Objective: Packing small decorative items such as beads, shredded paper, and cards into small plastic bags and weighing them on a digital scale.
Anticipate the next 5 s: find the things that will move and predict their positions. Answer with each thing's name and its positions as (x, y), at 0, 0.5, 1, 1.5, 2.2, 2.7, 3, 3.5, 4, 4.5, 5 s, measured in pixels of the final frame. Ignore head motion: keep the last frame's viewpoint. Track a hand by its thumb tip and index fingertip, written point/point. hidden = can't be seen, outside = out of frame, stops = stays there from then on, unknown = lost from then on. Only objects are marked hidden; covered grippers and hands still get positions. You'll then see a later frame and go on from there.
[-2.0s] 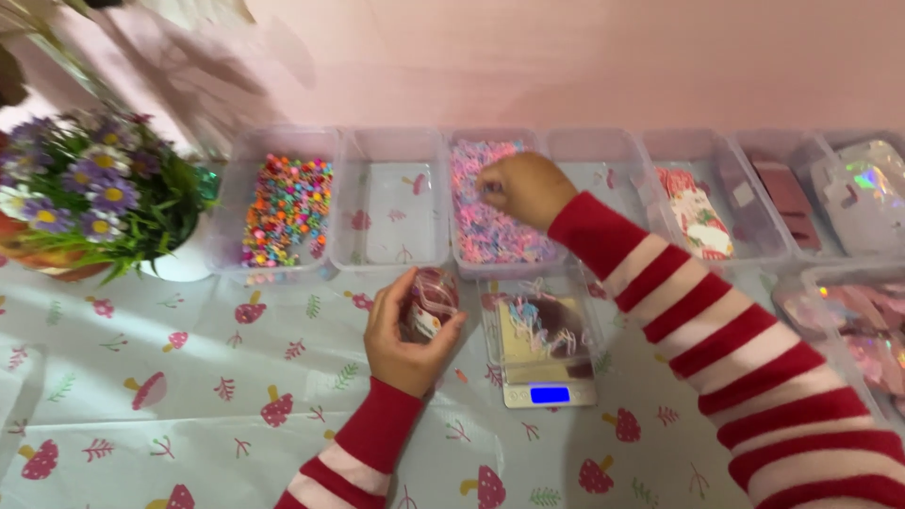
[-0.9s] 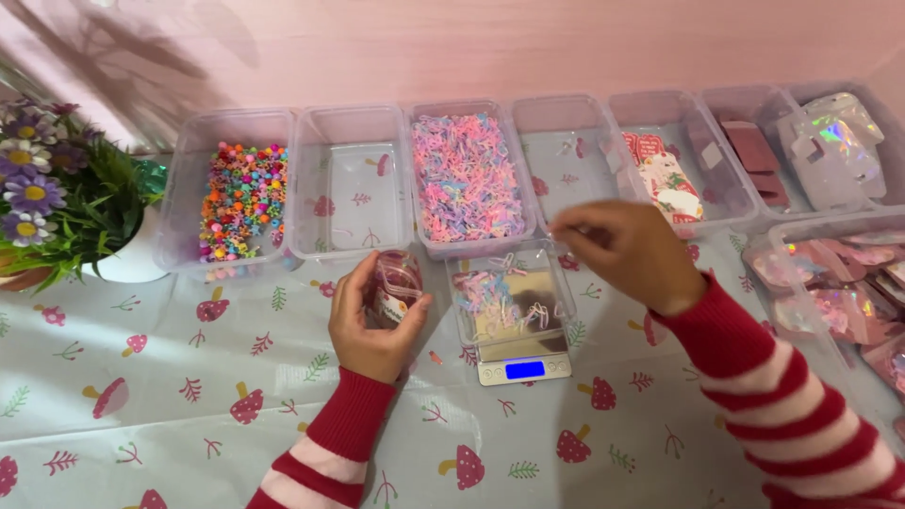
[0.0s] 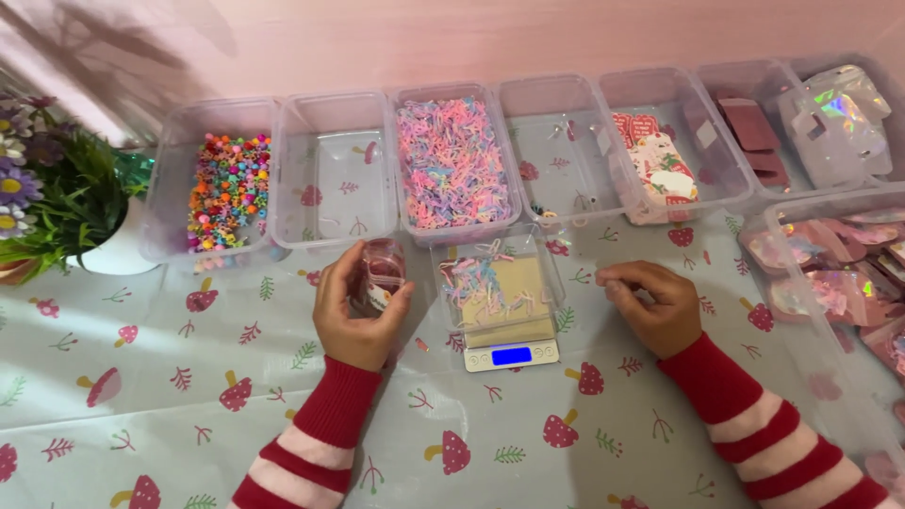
pink holographic pouch: (379, 277) (392, 285) (433, 301) (436, 300) (431, 301) (441, 285) (460, 267) (477, 268) (467, 275) (472, 285) (475, 283)
bunch of pastel shreds: (474, 280) (465, 283) (488, 290) (483, 300) (495, 296) (473, 254) (457, 245) (477, 262) (463, 281) (465, 296) (466, 296)
left hand: (410, 285)/(357, 246) (427, 299)/(375, 248) (463, 336)/(436, 265) (460, 338)/(433, 265) (459, 336)/(433, 264) (464, 307)/(428, 253) (485, 282)/(452, 232) (497, 282)/(466, 230) (497, 281)/(462, 232) (504, 290)/(468, 239) (501, 291)/(467, 240)
right hand: (612, 278)/(601, 270) (454, 294)/(448, 268) (498, 276)/(485, 268) (477, 311)/(479, 300) (503, 302)/(487, 292) (487, 259)/(479, 250) (462, 251)/(458, 243) (498, 263)/(469, 252) (500, 267)/(473, 269) (505, 308)/(477, 296) (503, 304)/(477, 294)

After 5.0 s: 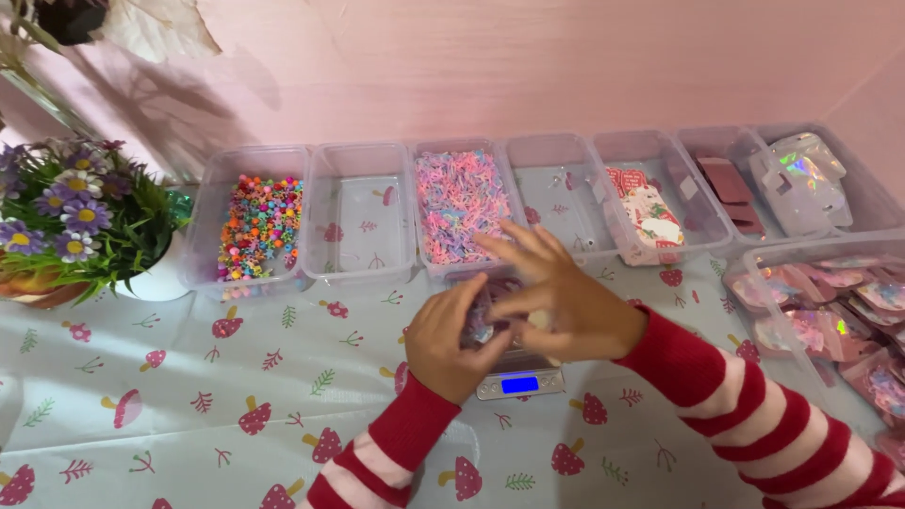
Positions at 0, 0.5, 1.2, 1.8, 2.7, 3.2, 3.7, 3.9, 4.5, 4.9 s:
pink holographic pouch: (488, 314) (448, 316) (450, 320) (450, 320) (455, 327) (456, 331) (443, 323) (448, 329) stops
bunch of pastel shreds: (482, 325) (449, 324) (450, 328) (450, 328) (449, 335) (452, 338) (442, 329) (450, 328) stops
small tuft of pastel shreds: hidden (524, 330) (507, 330) (500, 331) (496, 312) (461, 317) hidden hidden hidden hidden
left hand: (511, 323)/(482, 275) (474, 335)/(437, 282) (473, 336)/(443, 287) (475, 337)/(444, 288) (485, 343)/(445, 292) (488, 334)/(452, 291) (476, 338)/(427, 293) (469, 345)/(440, 299) (474, 346)/(442, 299) (478, 341)/(440, 299)
right hand: (515, 334)/(491, 324) (523, 317)/(542, 325) (507, 313)/(491, 324) (505, 336)/(494, 325) (501, 304)/(495, 308) (470, 309)/(451, 305) (524, 312)/(516, 295) (497, 333)/(511, 317) (526, 336)/(514, 329) (516, 316)/(516, 320)

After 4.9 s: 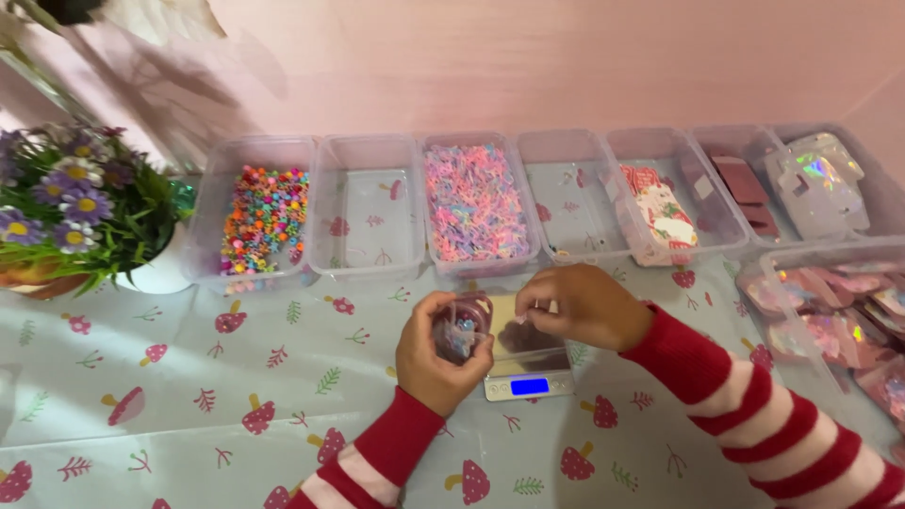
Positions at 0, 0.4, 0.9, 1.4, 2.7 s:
pink holographic pouch: (461, 327) (460, 335) (458, 329) (468, 340) (583, 428)
bunch of pastel shreds: (461, 332) (460, 339) (457, 336) (467, 350) (581, 454)
few pastel strands: (520, 318) (463, 322) hidden hidden hidden
left hand: (487, 341)/(450, 297) (489, 341)/(454, 294) (486, 337)/(450, 291) (505, 349)/(472, 301) (595, 426)/(566, 348)
right hand: (526, 316)/(526, 320) (473, 315)/(478, 324) (505, 330)/(465, 307) (500, 386)/(498, 403) (601, 441)/(585, 441)

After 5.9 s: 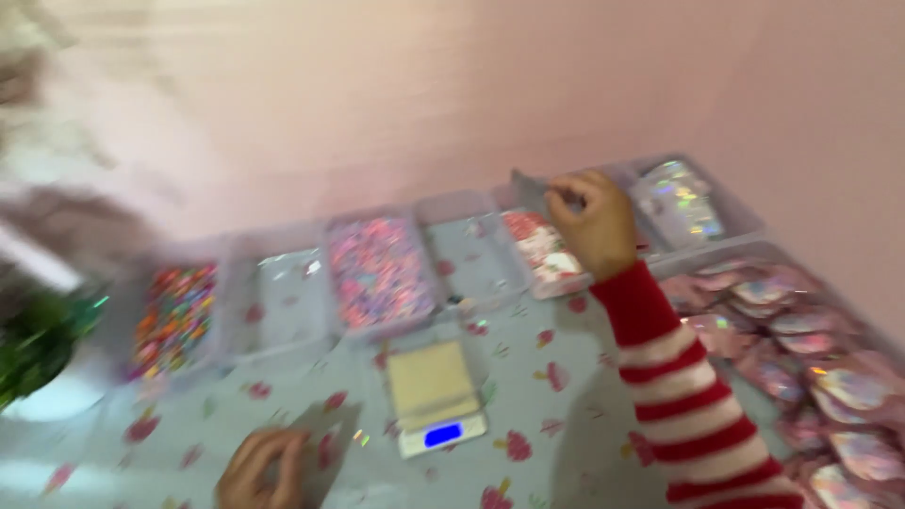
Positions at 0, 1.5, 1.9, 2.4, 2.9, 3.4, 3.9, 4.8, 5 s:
pink holographic pouch: (534, 194) (428, 480) (420, 440) (453, 316) (473, 298) (465, 298) (466, 299) (391, 320) (384, 327)
floral thank-you card: (553, 256) (553, 256) (553, 256) (550, 265) (568, 239) (552, 253) (562, 218) (411, 278) (405, 293)
left hand: (297, 438)/(304, 445) (439, 484)/(422, 449) (451, 468)/(408, 413) (482, 339)/(448, 289) (498, 322)/(466, 267) (493, 323)/(456, 268) (495, 320)/(455, 269) (431, 324)/(366, 279) (428, 324)/(370, 279)
right hand: (552, 200)/(546, 197) (429, 499)/(413, 495) (510, 343)/(497, 349) (566, 275)/(559, 261) (566, 247)/(562, 239) (560, 260)/(551, 247) (569, 216)/(566, 219) (433, 330)/(420, 308) (431, 331)/(411, 316)

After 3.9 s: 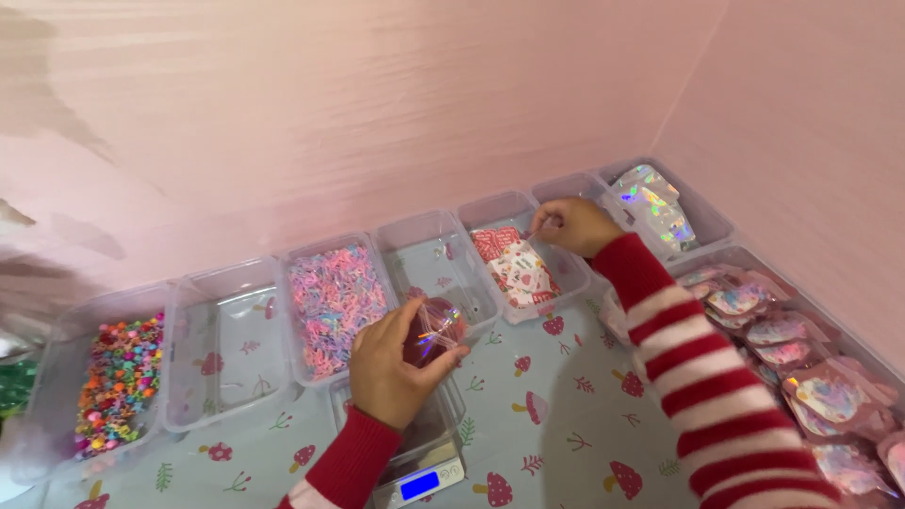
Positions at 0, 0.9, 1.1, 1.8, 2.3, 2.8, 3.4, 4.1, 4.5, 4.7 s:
pink holographic pouch: (434, 332) (344, 380) (338, 390) (356, 409) (356, 401) (374, 400) (284, 430) (275, 433) stops
floral thank-you card: (532, 235) (372, 330) (366, 348) (388, 363) (377, 375) (329, 414) (288, 447) (281, 449) stops
left hand: (466, 353)/(421, 301) (390, 380)/(314, 338) (386, 381)/(318, 338) (416, 396)/(343, 345) (412, 394)/(334, 345) (403, 403)/(357, 353) (319, 432)/(265, 404) (316, 431)/(255, 402) (309, 432)/(256, 405) (308, 434)/(255, 408)
right hand: (539, 231)/(536, 235) (390, 390)/(374, 366) (388, 392)/(362, 381) (413, 380)/(404, 349) (404, 384)/(394, 376) (388, 416)/(363, 401) (364, 331)/(356, 305) (341, 327)/(319, 313) (420, 505)/(382, 495) outside

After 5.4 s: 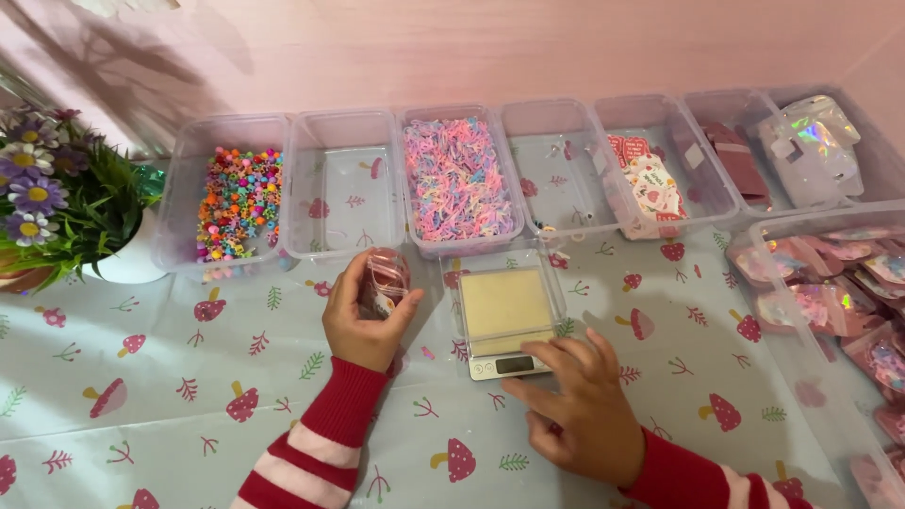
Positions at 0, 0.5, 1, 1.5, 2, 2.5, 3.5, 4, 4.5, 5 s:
right hand: (538, 409)/(507, 387) (547, 376)/(521, 350) (634, 270)/(616, 270) (635, 261)/(616, 268) (634, 262)/(614, 268) (634, 262)/(614, 269) (633, 263)/(613, 268) (635, 261)/(617, 268) (575, 216)/(567, 215) (445, 198)/(438, 186)

